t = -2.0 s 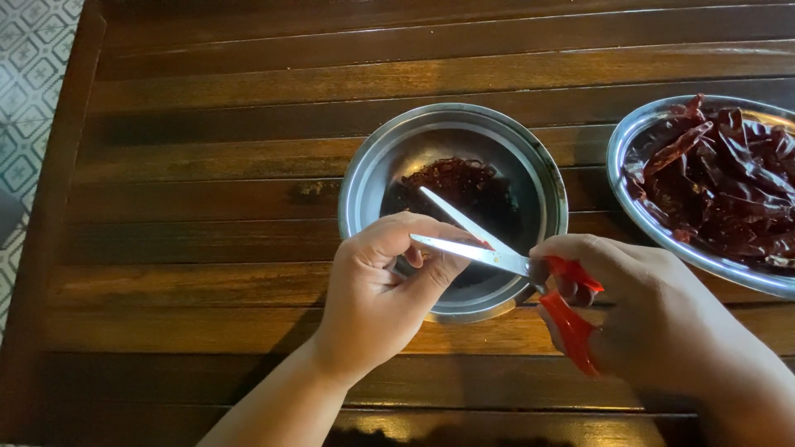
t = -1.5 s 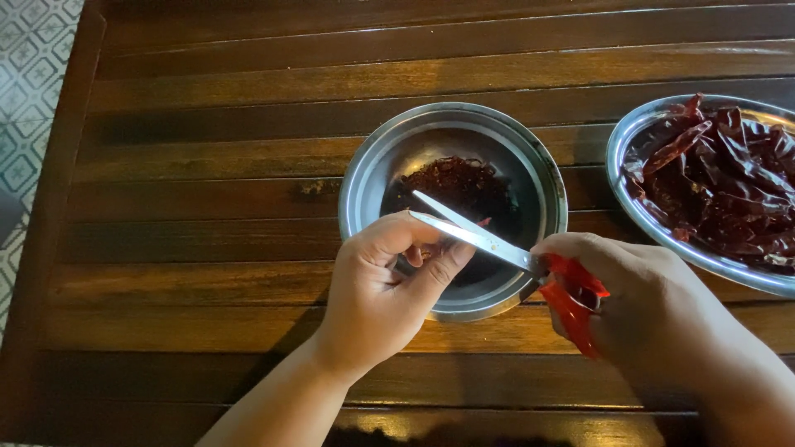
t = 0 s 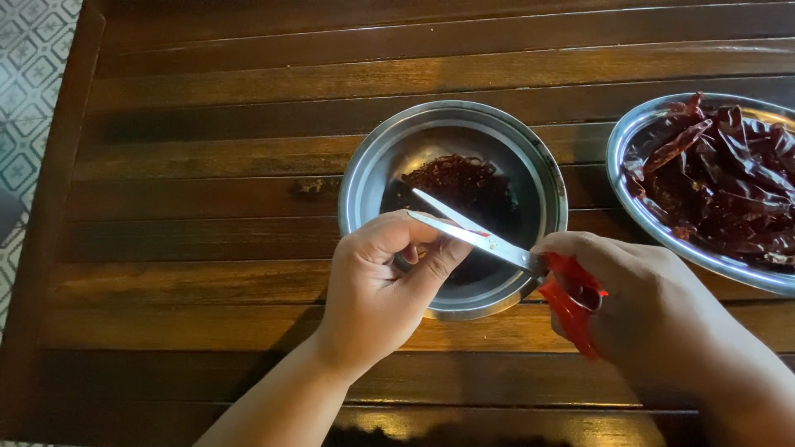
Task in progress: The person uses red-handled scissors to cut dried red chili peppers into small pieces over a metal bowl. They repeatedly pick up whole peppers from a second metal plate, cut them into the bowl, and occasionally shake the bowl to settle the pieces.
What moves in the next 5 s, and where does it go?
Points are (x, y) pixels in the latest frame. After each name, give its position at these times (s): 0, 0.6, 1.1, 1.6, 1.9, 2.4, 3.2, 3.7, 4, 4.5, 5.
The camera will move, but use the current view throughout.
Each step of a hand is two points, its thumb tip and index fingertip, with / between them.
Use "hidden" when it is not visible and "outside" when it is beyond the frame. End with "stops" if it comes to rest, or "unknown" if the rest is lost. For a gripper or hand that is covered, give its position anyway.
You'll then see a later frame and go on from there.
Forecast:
dried red chili pepper: (452, 241) (461, 230) (468, 235) (439, 248) (439, 251) (456, 251) (452, 231) (469, 242) (467, 243) (453, 233) (466, 240)
left hand: (468, 249)/(467, 251) (460, 245)/(472, 232) (474, 258)/(479, 250) (463, 252)/(457, 245) (461, 253)/(451, 248) (469, 260)/(456, 257) (451, 250)/(436, 248) (470, 261)/(465, 257) (468, 261)/(454, 258) (454, 249)/(445, 243) (469, 257)/(463, 250)
right hand: (553, 293)/(537, 274) (541, 303)/(536, 262) (544, 301)/(534, 267) (556, 308)/(538, 274) (555, 306)/(537, 275) (561, 305)/(538, 276) (544, 306)/(538, 266) (540, 307)/(534, 271) (550, 302)/(535, 280) (543, 309)/(537, 276) (538, 309)/(534, 274)

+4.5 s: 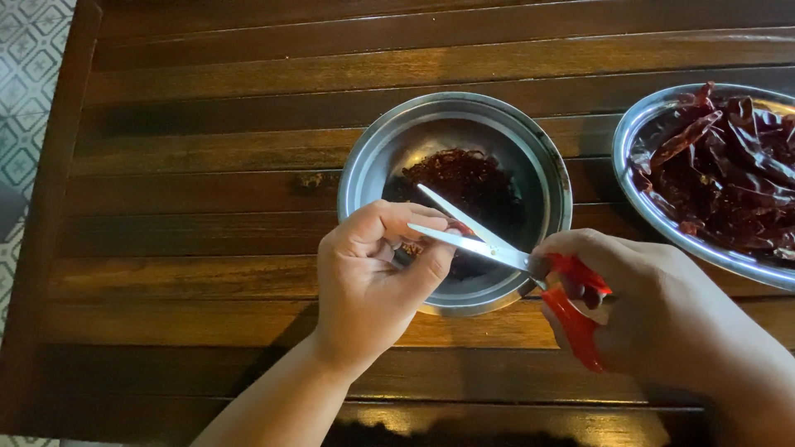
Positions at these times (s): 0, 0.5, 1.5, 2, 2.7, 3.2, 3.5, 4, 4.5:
red-handled scissors: (517, 258) (514, 260) (524, 255) (522, 257) (525, 258) (537, 251) (526, 259) (527, 258) (533, 255)
dried red chili pepper: (453, 228) (467, 236) (444, 245) (462, 228) (475, 232) (446, 234) (474, 230) (480, 232) (455, 236)
left hand: (454, 246)/(446, 239) (470, 254)/(464, 246) (470, 249)/(461, 244) (457, 246)/(448, 240) (470, 254)/(460, 248) (459, 237)/(454, 234) (468, 244)/(457, 241) (474, 248)/(466, 241) (461, 235)/(461, 238)
right hand: (545, 306)/(540, 272) (541, 305)/(537, 270) (562, 297)/(541, 271) (547, 307)/(542, 271) (563, 294)/(543, 274) (568, 299)/(557, 270) (551, 315)/(539, 272) (565, 298)/(545, 268) (569, 299)/(553, 269)

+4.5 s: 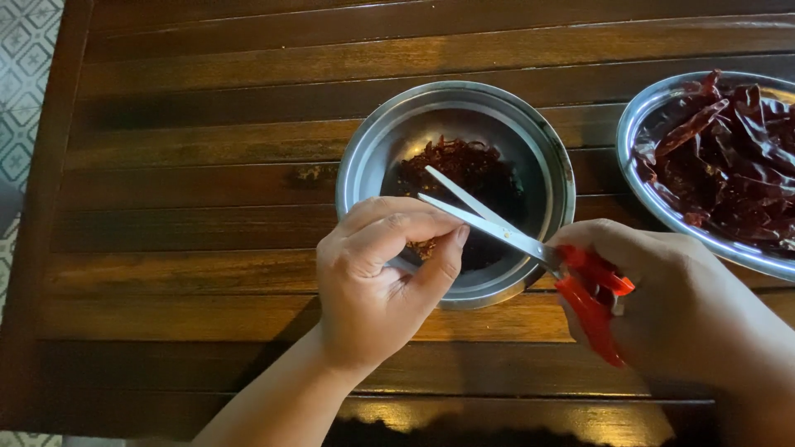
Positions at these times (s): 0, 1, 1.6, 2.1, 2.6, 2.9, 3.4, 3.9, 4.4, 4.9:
red-handled scissors: (534, 248) (534, 249) (539, 203) (562, 221) (524, 262) (523, 258) (531, 261) stops
dried red chili pepper: (455, 228) (454, 229) (451, 198) (451, 197) (472, 220) (477, 225) (469, 233) (476, 225) (471, 232) (470, 223)
left hand: (461, 227)/(460, 230) (460, 229)/(456, 232) (439, 202)/(440, 209) (442, 206)/(439, 211) (463, 230)/(463, 227) (468, 237)/(469, 232) (469, 239)/(468, 238) (466, 236)/(465, 235) stops
right hand: (570, 292)/(554, 262) (559, 310)/(554, 265) (556, 256)/(566, 208) (582, 272)/(581, 226) (540, 328)/(539, 274) (534, 326)/(535, 272) (560, 305)/(544, 268) (541, 329)/(540, 283) (553, 309)/(543, 279) (551, 322)/(547, 284)

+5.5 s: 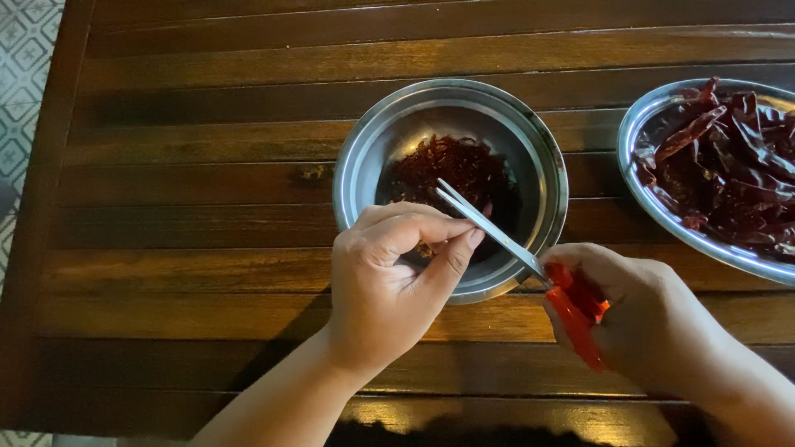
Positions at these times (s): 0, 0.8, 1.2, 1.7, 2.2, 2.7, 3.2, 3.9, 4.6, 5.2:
red-handled scissors: (529, 260) (533, 260) (532, 257) (538, 255) (529, 261) (530, 256) (531, 246) (531, 248) (553, 229) (539, 240)
dried red chili pepper: (476, 227) (474, 218) (475, 226) (461, 220) (477, 226) (478, 226) (477, 215) hidden hidden hidden
left hand: (477, 235)/(472, 238) (473, 229)/(473, 233) (481, 233)/(482, 236) (472, 222)/(474, 227) (472, 234)/(478, 238) (472, 235)/(481, 241) (467, 229)/(486, 232) (392, 188)/(389, 163) (373, 184)/(371, 177) (401, 208)/(402, 224)
right hand: (557, 308)/(547, 283) (555, 317)/(548, 278) (560, 308)/(546, 270) (564, 309)/(557, 275) (553, 314)/(545, 273) (557, 308)/(548, 261) (566, 291)/(554, 267) (573, 301)/(556, 262) (576, 283)/(572, 251) (569, 276)/(556, 248)

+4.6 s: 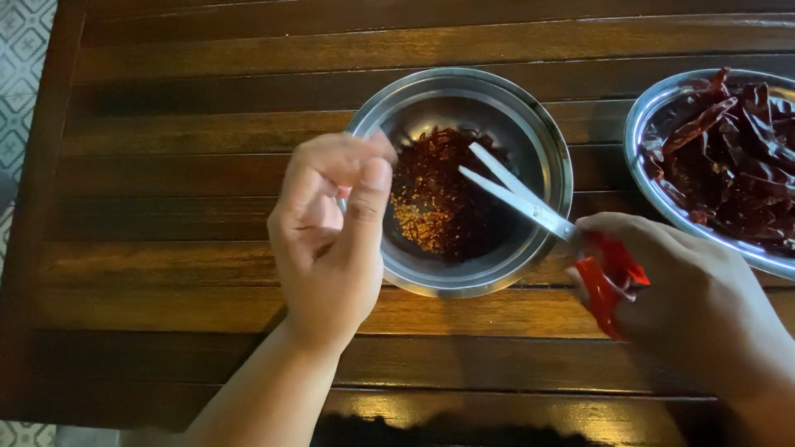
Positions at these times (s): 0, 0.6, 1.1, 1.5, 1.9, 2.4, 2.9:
red-handled scissors: (558, 225) (544, 236) (443, 227) (383, 223) (398, 227) (505, 192) (603, 236)
dried red chili pepper: hidden hidden hidden hidden (512, 168) (426, 153) (467, 162)
left hand: (375, 177)/(372, 170) (403, 202)/(404, 219) (438, 245)/(446, 242) (489, 153)/(501, 158) (477, 130)/(485, 153) (382, 189)/(402, 168) (426, 207)/(431, 204)
right hand: (581, 280)/(578, 247) (574, 272)/(561, 243) (479, 263)/(474, 226) (457, 262)/(468, 262) (447, 262)/(450, 245) (528, 250)/(531, 208) (600, 318)/(604, 258)

